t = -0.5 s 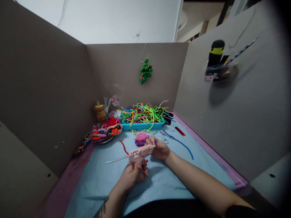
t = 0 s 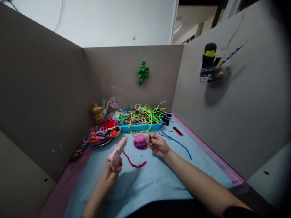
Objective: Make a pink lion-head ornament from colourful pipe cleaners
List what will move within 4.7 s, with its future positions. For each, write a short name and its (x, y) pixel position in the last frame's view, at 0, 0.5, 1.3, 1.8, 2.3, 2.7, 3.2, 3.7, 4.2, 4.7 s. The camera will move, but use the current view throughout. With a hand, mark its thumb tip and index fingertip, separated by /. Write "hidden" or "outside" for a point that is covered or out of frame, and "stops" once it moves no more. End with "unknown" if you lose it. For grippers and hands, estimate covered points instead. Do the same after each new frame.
pink hot glue gun: (116, 154) (87, 167) (85, 170) stops
pink pipe-cleaner lion head: (140, 141) (140, 141) (142, 141) (145, 135) stops
small blue and red pipe-cleaner eye: (150, 138) (144, 140) (144, 139) (150, 133) (144, 137) hidden hidden hidden hidden hidden
left hand: (124, 163)/(124, 154) (84, 170)/(90, 160) (133, 143)/(137, 142) (140, 135)/(138, 128) (138, 134)/(133, 130) (140, 136)/(134, 130) (144, 139)/(134, 130) stops
right hand: (151, 140)/(151, 140) (146, 140)/(147, 142) (145, 139)/(146, 141) (151, 135)/(152, 135) (146, 138)/(147, 139) stops

